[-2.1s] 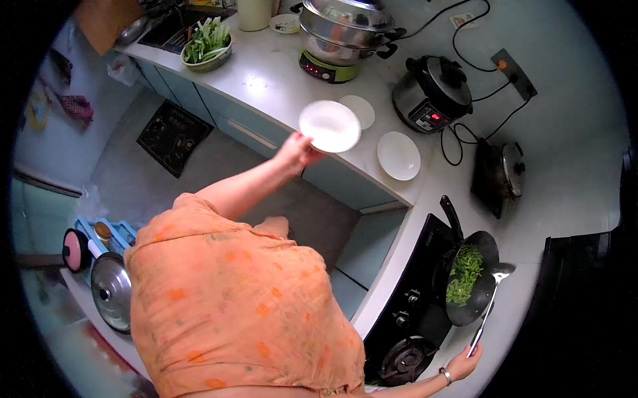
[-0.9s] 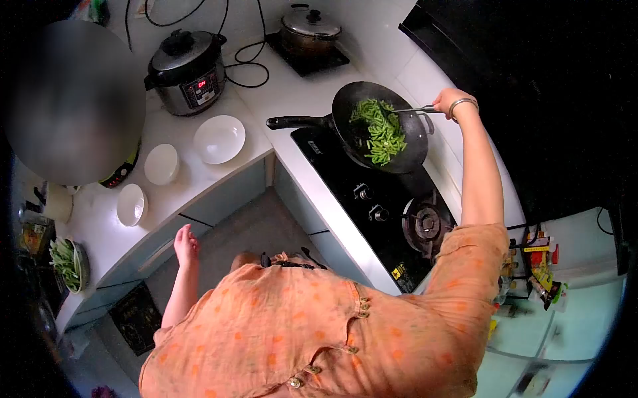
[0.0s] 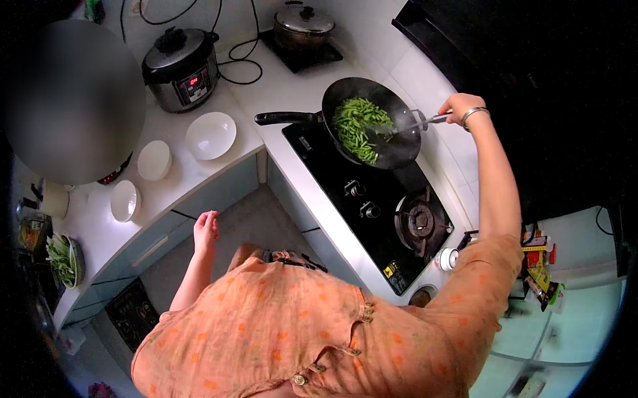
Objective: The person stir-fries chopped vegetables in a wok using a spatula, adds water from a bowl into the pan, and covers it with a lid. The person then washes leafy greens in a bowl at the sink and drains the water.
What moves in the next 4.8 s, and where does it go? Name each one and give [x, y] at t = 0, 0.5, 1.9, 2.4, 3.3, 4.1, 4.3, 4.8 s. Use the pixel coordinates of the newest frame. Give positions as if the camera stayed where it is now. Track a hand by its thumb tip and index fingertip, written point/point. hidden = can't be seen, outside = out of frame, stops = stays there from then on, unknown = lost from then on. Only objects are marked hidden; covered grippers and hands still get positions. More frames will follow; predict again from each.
metal spatula: [409, 125] [387, 108] [398, 132] [404, 125] [410, 133] [400, 139] [393, 153] [411, 163]
left hand: [212, 212]/[216, 214] [210, 211]/[215, 213] [218, 215]/[223, 217] [218, 215]/[223, 218] [221, 213]/[226, 216] [225, 213]/[230, 216] [221, 216]/[226, 220] [198, 224]/[203, 225]
right hand: [452, 121]/[445, 112] [415, 108]/[415, 105] [438, 131]/[435, 122] [422, 139]/[429, 150] [425, 160]/[427, 149] [419, 167]/[421, 156] [412, 180]/[414, 167] [418, 202]/[419, 190]

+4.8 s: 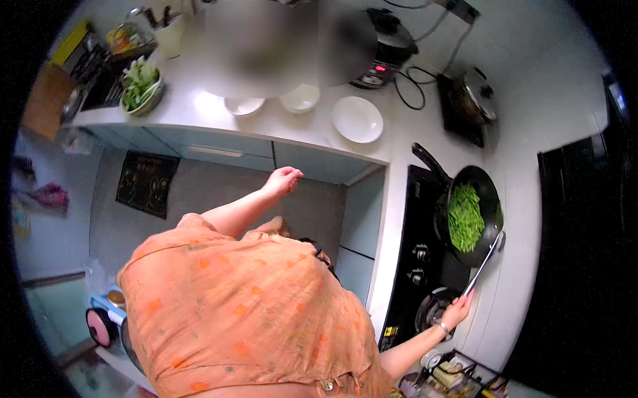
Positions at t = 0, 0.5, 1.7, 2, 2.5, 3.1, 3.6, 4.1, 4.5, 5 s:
small white bowl: [244, 104] [244, 104] [244, 104] [244, 104] [240, 102] [113, 108] [96, 80] [103, 65] stops
metal spatula: [483, 264] [486, 254] [391, 161] [391, 161] [365, 135] stops
left hand: [299, 172]/[301, 177] [290, 150]/[293, 152] [325, 153]/[324, 147] [244, 141]/[241, 139] [231, 107]/[235, 104] [105, 116]/[111, 116] [93, 87]/[97, 89] [98, 70]/[104, 72] [98, 66]/[100, 60] [95, 68]/[98, 64]
right hand: [464, 296]/[471, 288] [467, 272]/[460, 257] [392, 202]/[399, 200] [394, 203]/[405, 199] [288, 144]/[299, 138] [128, 96]/[130, 98] [123, 62]/[127, 57] [108, 60]/[113, 62] [101, 58]/[107, 59] [103, 60]/[108, 61]

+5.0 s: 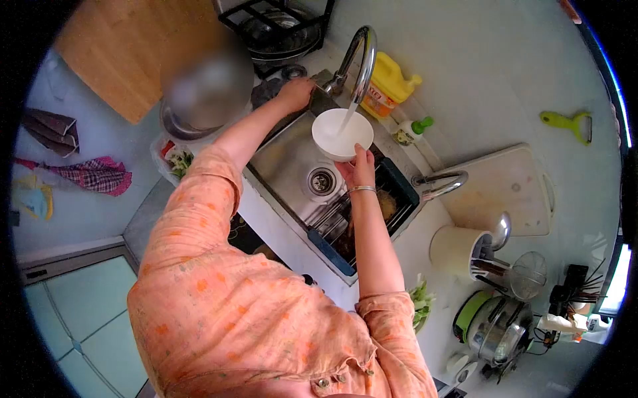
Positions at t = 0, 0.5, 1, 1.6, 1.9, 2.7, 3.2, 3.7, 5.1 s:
small white bowl: [342, 134] [346, 152] [397, 309] outside outside outside outside outside [443, 360]
left hand: [304, 90]/[314, 84] [312, 88]/[315, 86] [382, 307]/[384, 286] outside/[423, 397] outside outside outside outside [435, 364]/[434, 358]
right hand: [358, 143]/[358, 146] [362, 167]/[364, 163] [409, 321]/[404, 303] outside outside outside outside outside outside

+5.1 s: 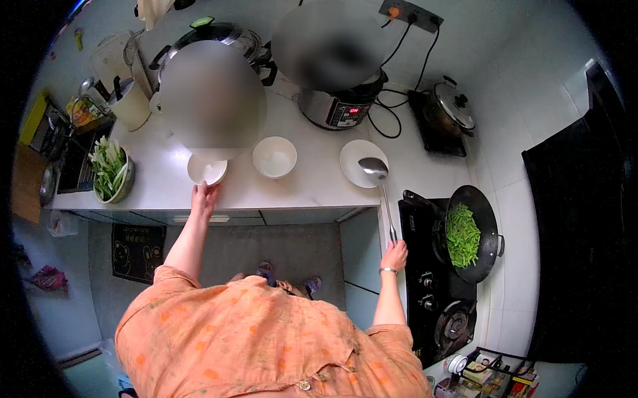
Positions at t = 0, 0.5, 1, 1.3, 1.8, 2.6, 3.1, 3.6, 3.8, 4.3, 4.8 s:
metal spatula: [386, 199] [479, 225] [485, 276] [473, 262] [469, 270] [492, 279] [499, 234] [509, 272] [496, 258] [483, 247] [507, 250]
left hand: [205, 182]/[206, 179] [289, 215]/[285, 218] [228, 155]/[224, 145] [228, 132]/[210, 133] [224, 131]/[208, 134] [290, 191]/[293, 183] [297, 211]/[301, 204] [325, 220]/[327, 214] [323, 220]/[326, 215] [324, 220]/[326, 214] [316, 216]/[318, 210]
right hand: [390, 242]/[397, 243] [454, 280]/[464, 277] [472, 302]/[466, 298] [455, 298]/[445, 293] [450, 303]/[443, 299] [528, 290]/[526, 286] [519, 242]/[519, 245] [536, 268]/[535, 262] [522, 265]/[521, 257] [504, 255]/[504, 251] [524, 265]/[525, 271]

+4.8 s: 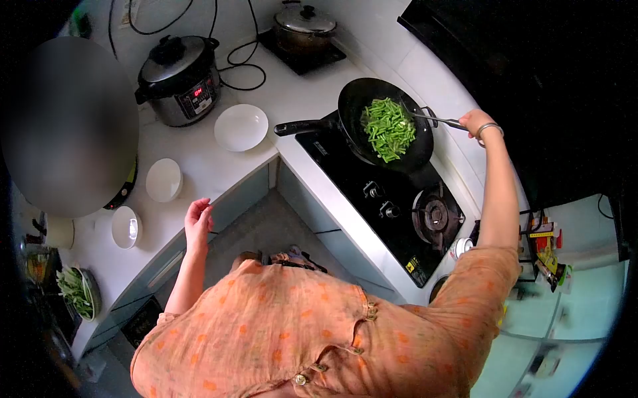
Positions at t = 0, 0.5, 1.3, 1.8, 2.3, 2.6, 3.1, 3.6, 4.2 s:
metal spatula: [431, 118] [417, 115] [416, 154] [417, 157] [422, 142] [408, 138] [411, 147] [426, 145] [415, 107]
left hand: [209, 207]/[209, 201] [213, 200]/[213, 194] [217, 203]/[218, 197] [222, 205]/[221, 198] [233, 201]/[232, 195] [246, 201]/[246, 196] [252, 203]/[251, 195] [247, 193]/[246, 187] [231, 191]/[231, 186]
right hand: [460, 123]/[465, 129] [441, 136]/[441, 140] [433, 182]/[435, 167] [432, 187]/[435, 173] [426, 174]/[427, 166] [419, 164]/[422, 151] [432, 176]/[433, 163] [463, 142]/[455, 131] [447, 102]/[449, 103]

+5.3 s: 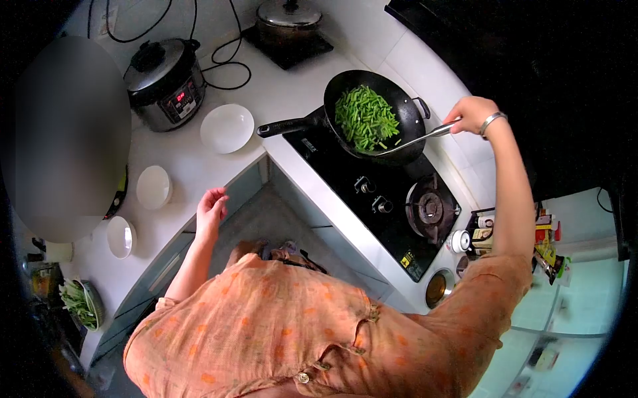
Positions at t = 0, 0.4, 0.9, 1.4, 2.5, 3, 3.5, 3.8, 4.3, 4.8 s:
metal spatula: [414, 141] [401, 104] [453, 155] [428, 135] [402, 144] [406, 166] [416, 154] [421, 161] [409, 145] [429, 161]
chopped green beans: [366, 117] [374, 121] [375, 129] [370, 122] [371, 124] [371, 124] [373, 127] [382, 134] [387, 139] [387, 140]
left hand: [225, 196]/[224, 190] [230, 198]/[229, 193] [243, 194]/[243, 188] [239, 195]/[239, 189] [240, 192]/[241, 186] [238, 196]/[239, 190] [233, 216]/[232, 209] [267, 227]/[266, 219] [285, 242]/[284, 234] [281, 246]/[279, 239]
right hand: [460, 130]/[455, 119] [422, 115]/[426, 116] [476, 188]/[475, 176] [451, 162]/[451, 148] [428, 182]/[429, 169] [430, 203]/[431, 186] [430, 190]/[432, 179] [441, 195]/[441, 182] [433, 170]/[431, 157] [450, 188]/[448, 176]

